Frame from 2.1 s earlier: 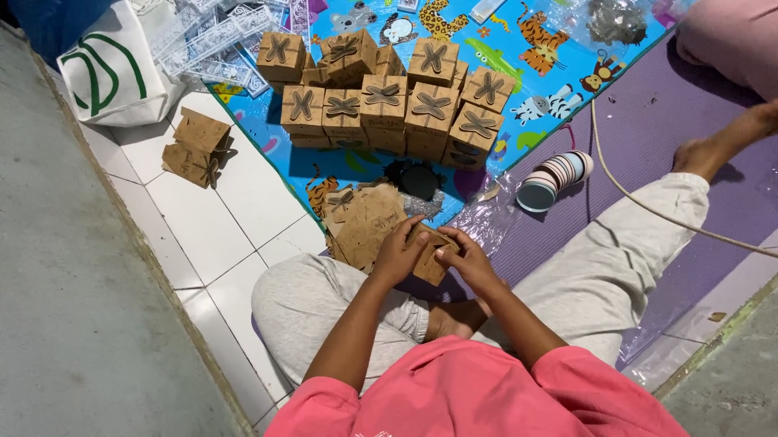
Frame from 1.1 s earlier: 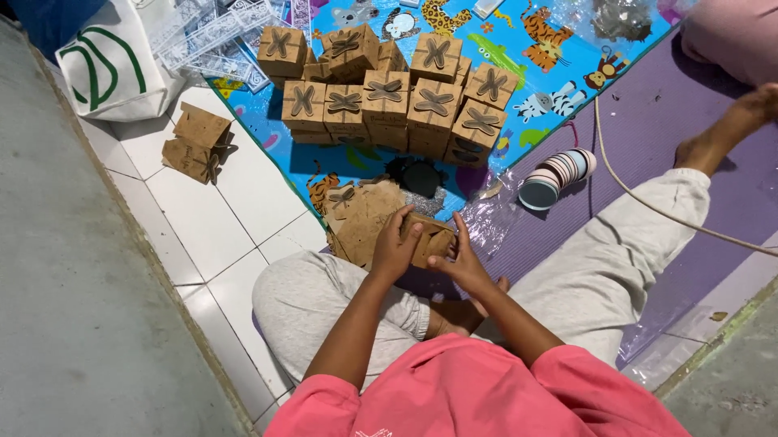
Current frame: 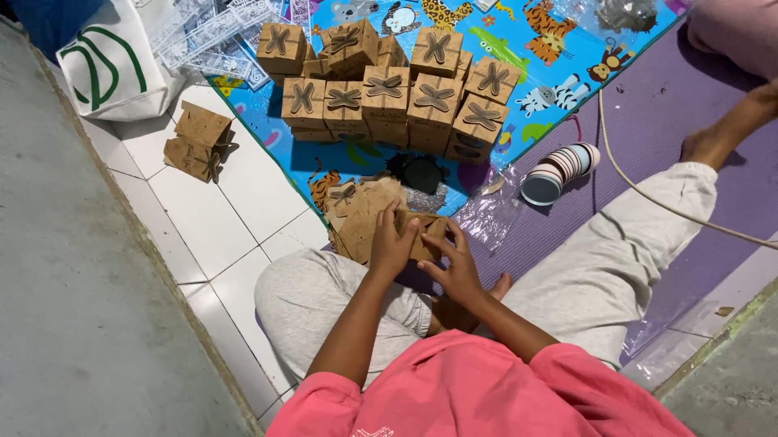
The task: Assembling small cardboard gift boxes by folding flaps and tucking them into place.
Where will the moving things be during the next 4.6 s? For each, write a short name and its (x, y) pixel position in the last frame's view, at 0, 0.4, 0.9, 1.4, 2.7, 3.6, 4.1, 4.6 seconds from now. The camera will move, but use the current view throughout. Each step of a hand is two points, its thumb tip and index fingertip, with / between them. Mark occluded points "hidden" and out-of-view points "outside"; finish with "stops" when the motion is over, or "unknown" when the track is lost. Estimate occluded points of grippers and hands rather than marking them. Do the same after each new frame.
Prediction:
small brown cardboard gift box: (424, 237) (425, 238) (422, 233) (472, 156) (480, 131) (444, 223) (443, 227) (445, 236)
left hand: (419, 219)/(399, 198) (423, 223)/(404, 202) (417, 217)/(400, 199) (411, 212)/(395, 193) (403, 206)/(385, 187) (441, 237)/(440, 212) (437, 234)/(434, 225) (437, 230)/(434, 224)
right hand: (419, 263)/(422, 234) (420, 265)/(423, 241) (423, 259)/(448, 213) (462, 181)/(497, 146) (470, 142)/(506, 92) (441, 250)/(443, 205) (440, 249)/(440, 207) (441, 246)/(438, 217)

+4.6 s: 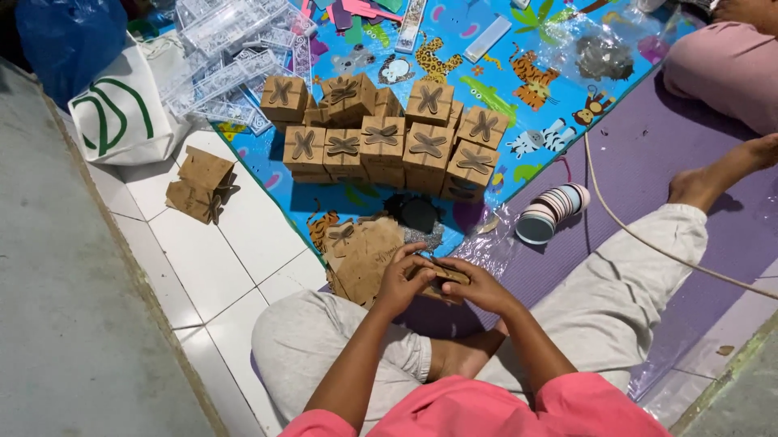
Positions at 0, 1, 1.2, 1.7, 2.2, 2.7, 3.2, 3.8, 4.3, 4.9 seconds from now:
left hand: (435, 273)/(432, 267) (420, 262)/(417, 260) (419, 260)/(416, 259) (419, 258)/(417, 258) (423, 256)/(414, 242) (424, 258)/(419, 246) (447, 289)/(432, 262) (360, 242)/(352, 231) (358, 243)/(351, 235) (425, 279)/(425, 270)
right hand: (440, 289)/(436, 260) (446, 272)/(437, 250) (443, 271)/(434, 252) (442, 266)/(433, 250) (444, 264)/(434, 251) (443, 269)/(443, 240) (455, 253)/(447, 246) (440, 265)/(444, 248) (405, 237)/(401, 225) (428, 314)/(421, 302)

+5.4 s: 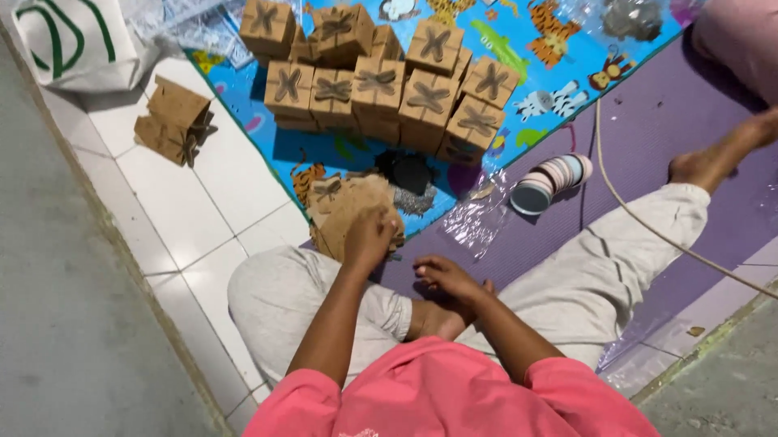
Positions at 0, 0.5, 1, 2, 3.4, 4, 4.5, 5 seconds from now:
brown cardboard gift box blank: (350, 212) (350, 212) (362, 221) (381, 247) (451, 259) (447, 271) (450, 268) (451, 280)
left hand: (393, 223)/(388, 211) (373, 242)/(371, 208) (371, 219)/(349, 205) (395, 254)/(388, 227) (426, 253)/(383, 203) (441, 270)/(417, 212) (433, 262)/(426, 219) (438, 268)/(426, 235)
right hand: (420, 269)/(414, 262) (408, 265)/(403, 259) (410, 265)/(405, 253) (418, 248)/(416, 242) (431, 265)/(464, 210) (450, 259)/(471, 212) (449, 263)/(457, 218) (453, 256)/(466, 212)

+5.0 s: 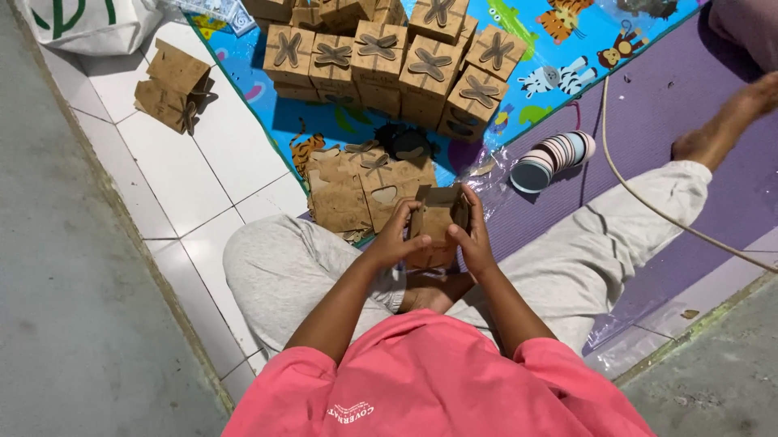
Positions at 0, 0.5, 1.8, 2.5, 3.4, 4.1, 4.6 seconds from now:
brown cardboard gift box blank: (436, 225) (433, 225) (427, 225) (432, 201) (439, 238) stops
left hand: (433, 238)/(423, 206) (430, 230)/(424, 212) (427, 223)/(414, 203) (438, 264)/(410, 212) (439, 260)/(433, 223) (441, 263)/(426, 219) (439, 272)/(431, 223)
right hand: (449, 225)/(464, 183) (445, 226)/(464, 188) (444, 221)/(451, 199) (445, 216)/(444, 206) (456, 212)/(440, 207) (440, 220)/(431, 222) (453, 224)/(444, 235)

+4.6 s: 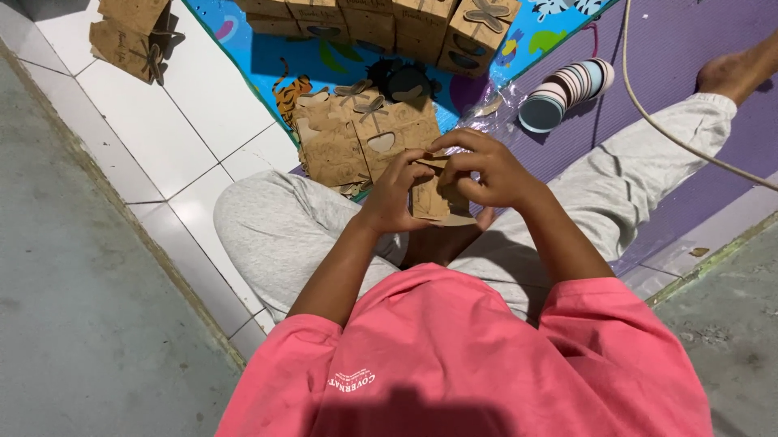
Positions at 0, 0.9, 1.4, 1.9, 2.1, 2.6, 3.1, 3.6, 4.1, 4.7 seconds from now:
brown cardboard gift box blank: (439, 192) (432, 172) (415, 150) (410, 148) (409, 147) (414, 150) (418, 154) (420, 160) (418, 166) (421, 172)
left hand: (442, 225)/(432, 173) (444, 204)/(426, 151) (432, 178)/(411, 143) (431, 174)/(410, 143) (430, 174)/(403, 141) (431, 180)/(415, 152) (429, 179)/(418, 157) (433, 187)/(427, 168) (437, 190)/(427, 174) (438, 191)/(428, 177)
right hand: (456, 172)/(448, 186) (460, 178)/(442, 171) (438, 170)/(438, 176) (431, 169)/(433, 163) (430, 176)/(431, 170) (434, 163)/(432, 159) (434, 164)/(431, 161) (438, 163)/(437, 158) (433, 172)/(430, 161) (438, 171)/(435, 154)

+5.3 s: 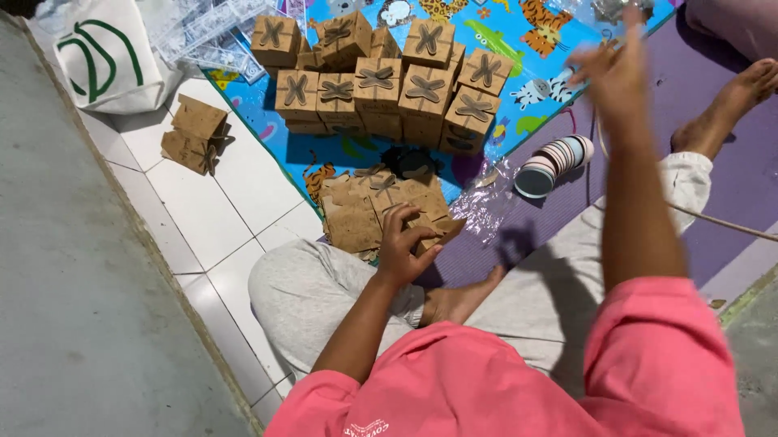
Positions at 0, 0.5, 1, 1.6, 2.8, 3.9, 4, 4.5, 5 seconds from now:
brown cardboard gift box blank: (434, 231) (434, 228) (433, 224) (432, 223) (428, 219) (433, 225) (431, 227) (438, 237) (443, 244)
left hand: (441, 243)/(432, 233) (445, 242)/(433, 234) (442, 239)/(431, 231) (440, 236)/(430, 229) (436, 232)/(427, 225) (445, 245)/(436, 237) (444, 244)/(434, 236) (452, 256)/(443, 246) (454, 258)/(447, 246)
right hand: (581, 55)/(613, 12) (626, 40)/(631, 22) (458, 207)/(457, 187) (459, 217)/(452, 200) unknown

